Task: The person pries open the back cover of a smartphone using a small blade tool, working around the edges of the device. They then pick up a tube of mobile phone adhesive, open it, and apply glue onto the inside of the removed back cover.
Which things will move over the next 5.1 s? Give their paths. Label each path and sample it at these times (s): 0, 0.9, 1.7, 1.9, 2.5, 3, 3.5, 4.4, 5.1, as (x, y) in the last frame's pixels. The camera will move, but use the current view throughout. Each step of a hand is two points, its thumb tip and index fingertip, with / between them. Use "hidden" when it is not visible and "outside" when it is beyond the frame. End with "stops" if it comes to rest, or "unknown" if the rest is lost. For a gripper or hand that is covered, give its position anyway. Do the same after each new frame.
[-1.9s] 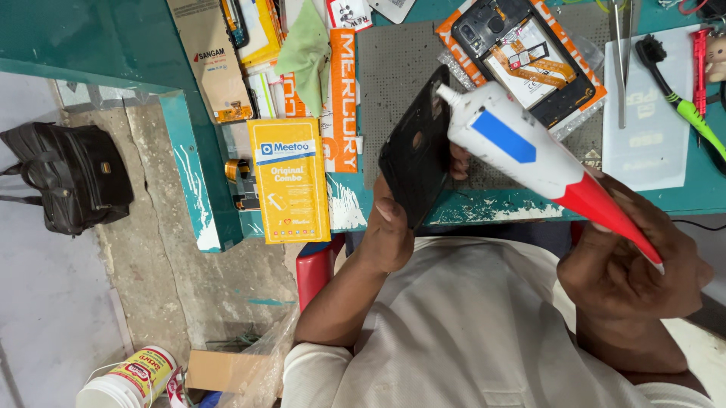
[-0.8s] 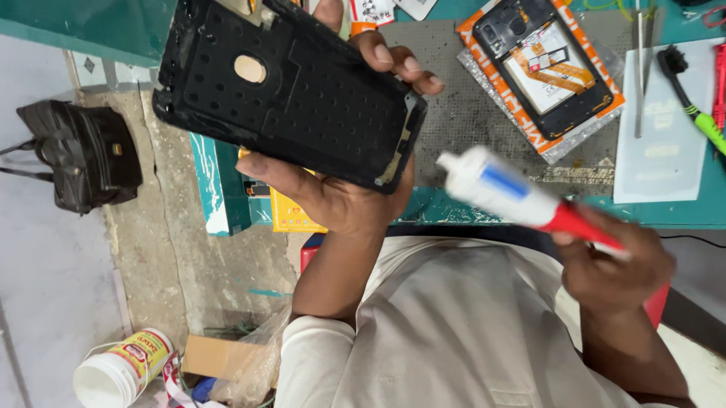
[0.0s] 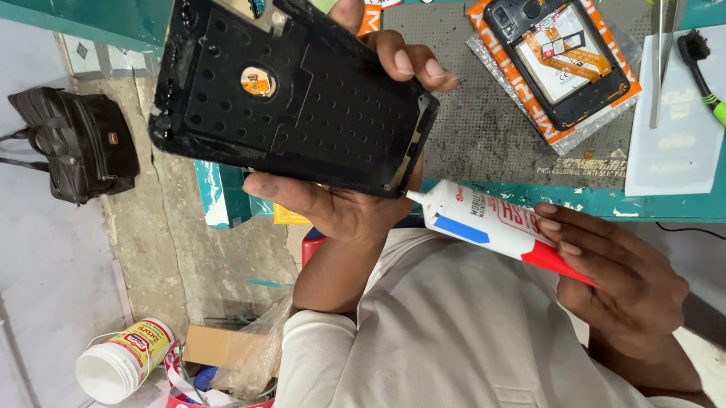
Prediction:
black phone back cover: (295, 97) (294, 102) (291, 97) (315, 93) (438, 94) (430, 96) (419, 99) (389, 87) (345, 89)
white and red glue tube: (499, 227) (513, 208) (529, 171) (649, 120) (520, 165) (508, 184) (505, 193) (483, 213) (470, 220)
left hand: (241, 209)/(356, 39) (238, 205)/(347, 37) (234, 199)/(346, 40) (266, 172)/(378, 46) (381, 145)/(461, 79) (378, 153)/(460, 72) (366, 153)/(454, 64) (329, 145)/(408, 45) (288, 148)/(369, 48)
right hand: (554, 246)/(569, 236) (567, 236)/(586, 223) (607, 190)/(611, 187) (661, 171)/(664, 158) (593, 201)/(619, 197) (578, 229)/(600, 216) (561, 246)/(587, 225) (533, 257)/(558, 241) (518, 281)/(536, 247)

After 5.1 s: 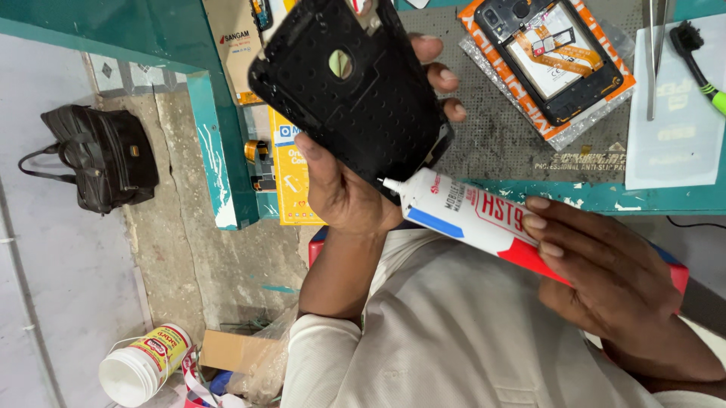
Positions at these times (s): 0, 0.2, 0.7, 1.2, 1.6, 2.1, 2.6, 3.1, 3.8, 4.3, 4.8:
black phone back cover: (352, 93) (343, 91) (321, 93) (327, 91) (406, 134) (405, 134) (391, 133) (378, 131) (350, 133) (327, 133) (320, 125)
white and red glue tube: (479, 220) (481, 221) (479, 231) (564, 182) (549, 120) (534, 130) (525, 145) (515, 158) (501, 178) (495, 189) (502, 191)
left hand: (299, 149)/(374, 54) (289, 151)/(359, 53) (267, 149)/(338, 53) (274, 153)/(337, 50) (380, 215)/(408, 81) (381, 215)/(403, 123) (371, 212)/(384, 110) (370, 216)/(370, 57) (339, 219)/(347, 57) (311, 219)/(309, 58) (289, 202)/(299, 60)
right hand: (528, 280)/(545, 245) (527, 286)/(546, 250) (528, 279)/(539, 250) (621, 204)/(647, 197) (619, 169)/(650, 160) (601, 172)/(631, 163) (594, 182)/(614, 169) (587, 190)/(595, 183) (567, 203)/(572, 202) (560, 215)/(560, 210) (562, 221)/(561, 217)

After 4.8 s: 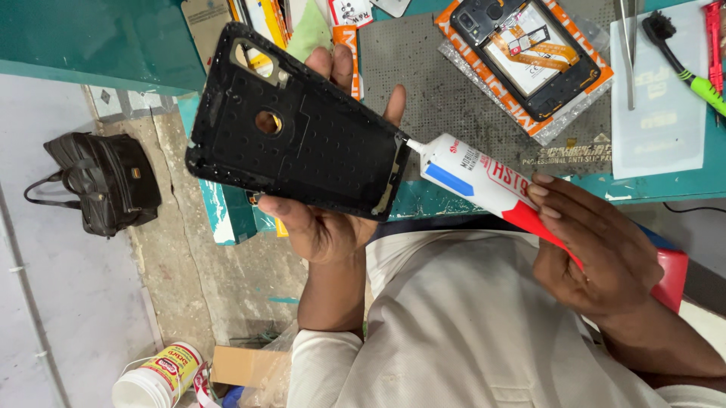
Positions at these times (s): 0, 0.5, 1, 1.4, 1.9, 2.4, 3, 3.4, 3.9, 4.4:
black phone back cover: (295, 130) (293, 128) (381, 139) (418, 121) stops
white and red glue tube: (488, 186) (492, 189) (716, 134) (592, 159) (289, 229) (295, 225) (408, 211) (441, 218) stops
small white glue cap: hidden hidden hidden hidden (345, 140) (407, 136) (507, 131) (509, 155) (486, 168) (479, 167)
left hand: (266, 208)/(272, 69) (258, 200)/(266, 75) (330, 136)/(360, 91) (399, 170)/(365, 117) (290, 219)/(284, 189) (309, 209)/(297, 181) (436, 228)/(423, 198) (470, 237)/(454, 191) stops
right hand: (550, 211)/(547, 207) (553, 218)/(549, 210) (707, 179)/(711, 150) (603, 193)/(592, 167) (371, 159)/(365, 144) (371, 161)/(348, 143) (516, 132)/(528, 94) (516, 163)/(525, 139) (497, 168)/(505, 152) (489, 169)/(499, 155)

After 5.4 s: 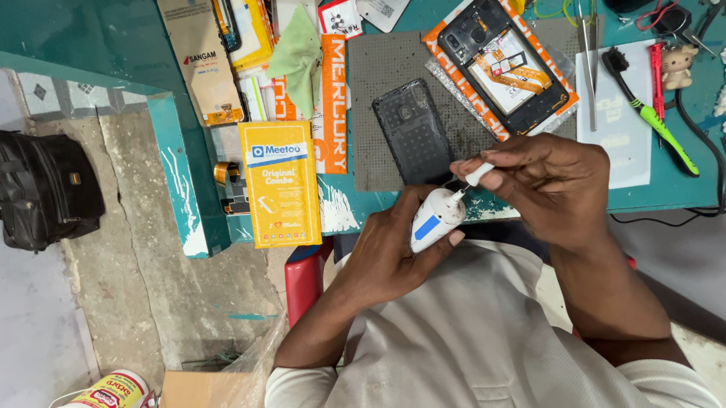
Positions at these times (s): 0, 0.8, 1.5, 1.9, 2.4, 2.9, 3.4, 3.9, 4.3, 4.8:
black phone back cover: (415, 134) (415, 134) (415, 134) (415, 134) (415, 134) (413, 129) (410, 178) (471, 180) (613, 147) (653, 138)
white and red glue tube: (436, 220) (437, 222) (432, 217) (382, 213) (290, 79) (282, 94) stops
small white glue cap: (480, 173) (475, 170) (453, 194) (379, 114) (303, 32) (297, 26) stops
left hand: (459, 237)/(443, 197) (459, 238)/(441, 195) (453, 233)/(438, 188) (402, 215)/(426, 180) (306, 100)/(260, 46) (341, 145)/(287, 118) (384, 175)/(362, 120) (471, 158)/(459, 89) (506, 68)/(495, 51) (511, 67)/(502, 57)
right hand: (487, 180)/(489, 158) (485, 172)/(480, 153) (462, 195)/(460, 177) (446, 186)/(472, 222) (457, 196)/(469, 175) (411, 191)/(439, 129) (424, 238)/(463, 160) (539, 176)/(463, 171) (688, 170)/(590, 155) outside/(632, 162)

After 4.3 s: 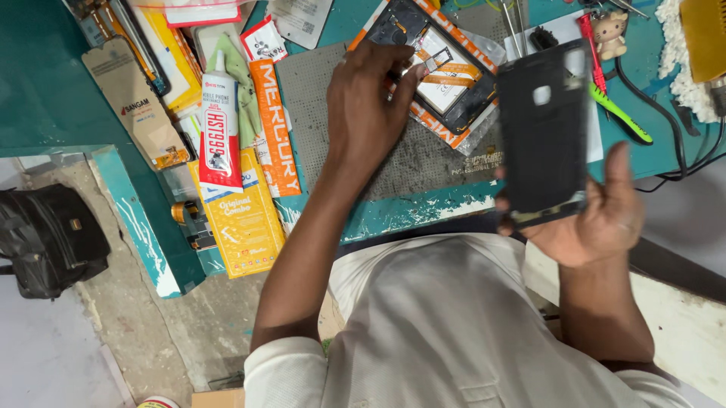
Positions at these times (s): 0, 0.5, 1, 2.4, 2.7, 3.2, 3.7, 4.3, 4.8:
black phone back cover: (544, 134) (587, 116) (593, 122) (592, 109) (603, 112) (603, 109) (592, 108) stops
SIM card tray: (434, 61) (431, 60) (434, 61) hidden (344, 130) stops
left hand: (423, 71)/(409, 55) (433, 66)/(421, 57) (431, 68)/(418, 56) (396, 145)/(391, 122) (457, 171)/(450, 117) (459, 166)/(458, 114) stops
right hand: (625, 147)/(522, 146) (672, 142)/(564, 147) (683, 148)/(568, 154) (692, 135)/(576, 146) (695, 146)/(590, 149) (691, 145)/(594, 145) (682, 142)/(579, 136) (685, 147)/(588, 138) (680, 144)/(592, 148)

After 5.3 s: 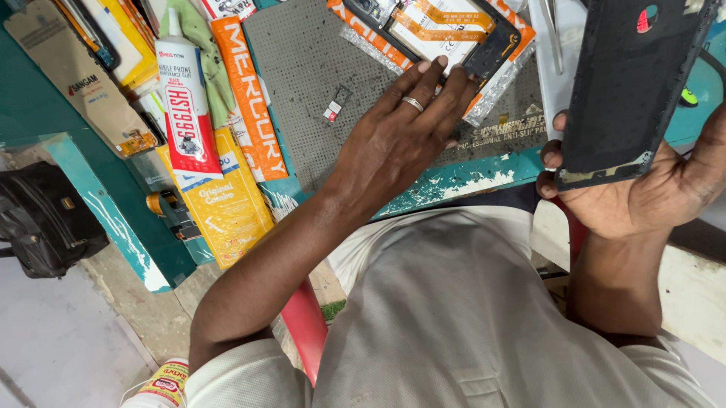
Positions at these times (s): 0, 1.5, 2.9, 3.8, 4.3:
black phone back cover: (631, 77) (640, 93) (415, 15) (629, 9) (610, 5)
left hand: (452, 133)/(473, 76) (444, 120)/(430, 81) (358, 23)/outside unknown
right hand: outside/(617, 104) outside/(645, 131) (431, 70)/(446, 17) (725, 69)/(606, 15) (650, 56)/(601, 6)

